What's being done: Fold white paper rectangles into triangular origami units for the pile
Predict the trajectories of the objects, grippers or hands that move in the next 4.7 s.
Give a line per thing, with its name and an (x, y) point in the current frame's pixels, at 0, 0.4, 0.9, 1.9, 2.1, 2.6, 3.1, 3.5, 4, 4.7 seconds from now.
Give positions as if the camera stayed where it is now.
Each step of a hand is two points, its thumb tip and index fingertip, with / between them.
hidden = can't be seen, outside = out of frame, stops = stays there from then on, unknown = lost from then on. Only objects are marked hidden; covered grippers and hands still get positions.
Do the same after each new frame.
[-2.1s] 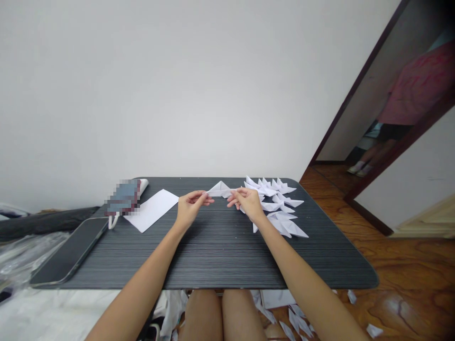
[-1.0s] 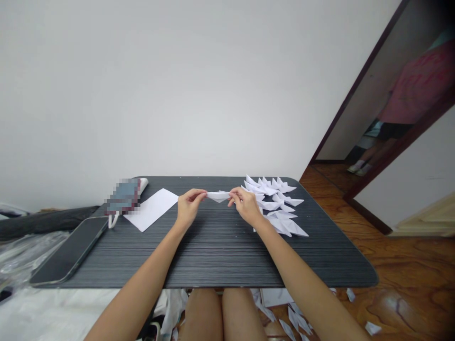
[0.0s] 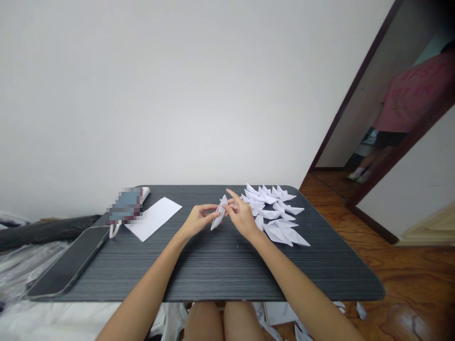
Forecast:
folded white paper boat: (220, 212) (224, 204) (222, 207) (217, 204) (216, 204) (219, 206) (221, 210) (221, 213) (220, 216) (218, 222)
left hand: (220, 214)/(224, 208) (222, 213)/(224, 205) (218, 211)/(222, 202) (215, 206)/(212, 206) (217, 208)/(212, 200) (221, 210)/(220, 201) (225, 214)/(223, 206) (223, 212)/(224, 210) (213, 205)/(217, 218) (219, 221)/(220, 214)
right hand: (224, 206)/(224, 191) (222, 205)/(218, 212) (224, 208)/(221, 214) (223, 205)/(220, 200) (222, 206)/(220, 198) (227, 206)/(221, 202) (228, 203)/(223, 204) (225, 205)/(223, 209) (219, 206)/(219, 212) (219, 218)/(218, 218)

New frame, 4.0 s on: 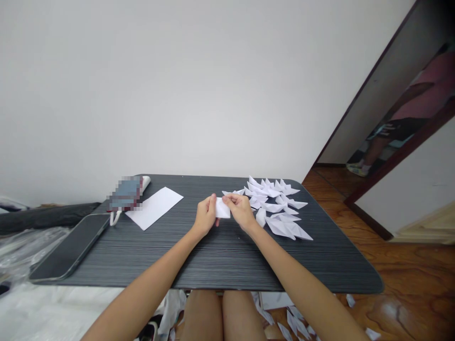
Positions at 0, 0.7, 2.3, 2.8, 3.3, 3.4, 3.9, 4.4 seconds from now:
left hand: (216, 196)/(219, 209) (221, 212)/(223, 205) (211, 210)/(208, 213) (210, 211)/(215, 213) (211, 212)/(211, 213) (212, 212)/(212, 209) (214, 206)/(213, 206) (215, 218)/(217, 220)
right hand: (222, 197)/(221, 203) (221, 209)/(220, 209) (225, 209)/(226, 211) (229, 213)/(220, 215) (222, 213)/(225, 211) (220, 211)/(224, 204) (219, 206)/(220, 207) (226, 218)/(225, 222)

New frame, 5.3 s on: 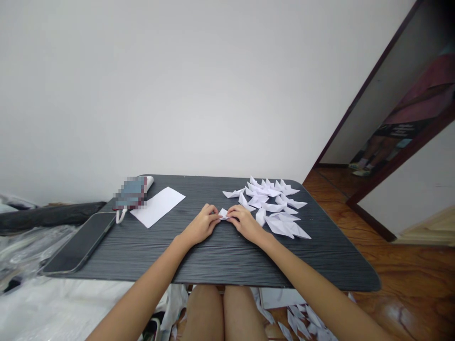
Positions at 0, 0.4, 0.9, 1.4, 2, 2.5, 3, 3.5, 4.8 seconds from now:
folded white paper boat: (223, 214) (223, 212) (224, 213) (223, 215) (228, 205) (222, 205) (224, 199) (224, 195) (229, 202)
left hand: (220, 219)/(224, 221) (219, 214)/(217, 215) (219, 215)/(222, 213) (211, 223)/(221, 219) (226, 208)/(220, 212) (220, 206)/(224, 205) (219, 198)/(224, 195) (226, 200)/(221, 193) (233, 206)/(232, 212)
right hand: (228, 218)/(225, 220) (229, 214)/(228, 214) (230, 215)/(227, 212) (240, 224)/(229, 219) (232, 207)/(231, 203) (221, 204)/(221, 210) (228, 196)/(224, 193) (227, 199)/(224, 190) (230, 195)/(228, 201)

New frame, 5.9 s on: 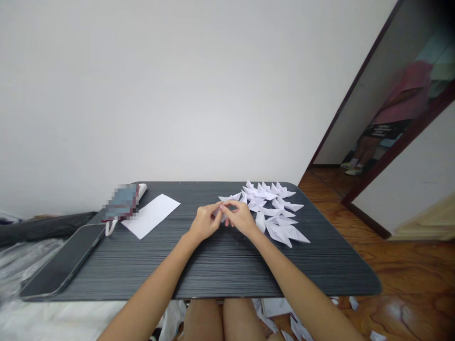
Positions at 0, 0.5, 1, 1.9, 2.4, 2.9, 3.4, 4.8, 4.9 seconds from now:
left hand: (223, 211)/(227, 202) (222, 207)/(223, 205) (219, 205)/(220, 206) (221, 215)/(224, 207) (221, 219)/(224, 207) (221, 215)/(222, 210) (220, 207)/(218, 198) (217, 210)/(219, 215) (214, 211)/(218, 210)
right hand: (221, 207)/(220, 208) (222, 205)/(222, 204) (222, 207)/(221, 204) (231, 205)/(223, 203) (231, 213)/(227, 214) (229, 214)/(226, 212) (227, 208)/(231, 195) (226, 208)/(224, 219) (227, 209)/(220, 215)

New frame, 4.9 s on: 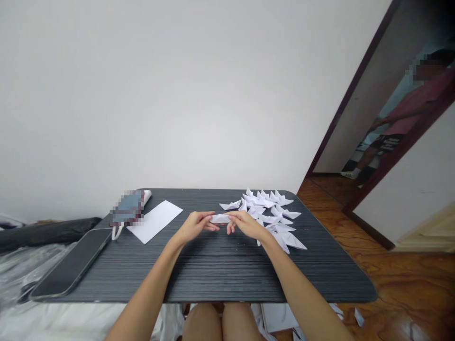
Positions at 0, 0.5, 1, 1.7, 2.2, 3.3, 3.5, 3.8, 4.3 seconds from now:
folded white paper boat: (221, 219) (227, 227) (234, 230) (235, 228) stops
white paper sheet: (155, 222) (155, 222) (153, 219) (190, 208) (225, 195) (218, 214) (223, 221) stops
left hand: (215, 217)/(219, 216) (207, 226)/(212, 217) (176, 217)/(172, 212) (183, 193)/(185, 197) (212, 199)/(211, 201) (212, 203)/(214, 200) (219, 208)/(219, 206) (220, 208)/(221, 208) (221, 208)/(222, 208)
right hand: (227, 215)/(221, 221) (237, 224)/(230, 221) (240, 221)/(233, 218) (214, 216)/(210, 211) (234, 192)/(232, 187) (230, 206)/(224, 194) (227, 207)/(226, 204) (228, 206)/(228, 207) (228, 206)/(228, 207)

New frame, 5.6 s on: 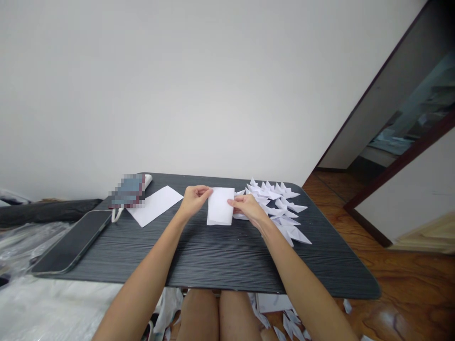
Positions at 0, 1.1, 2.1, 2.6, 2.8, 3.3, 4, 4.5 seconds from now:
white paper sheet: (220, 206) (219, 208) (229, 196) (229, 202) (229, 201) (230, 201) (229, 201) (232, 211)
left hand: (213, 190)/(214, 193) (214, 194)/(213, 198) (218, 194)/(219, 199) (218, 190)/(224, 199) (220, 191)/(226, 201) (224, 196)/(227, 199) (224, 201)/(228, 199) (226, 201)/(233, 199)
right hand: (226, 202)/(227, 207) (230, 199)/(227, 203) (229, 198)/(223, 198) (234, 199)/(225, 194) (237, 199)/(226, 194) (239, 199)/(226, 195) (241, 201)/(227, 199) (231, 198)/(228, 194)

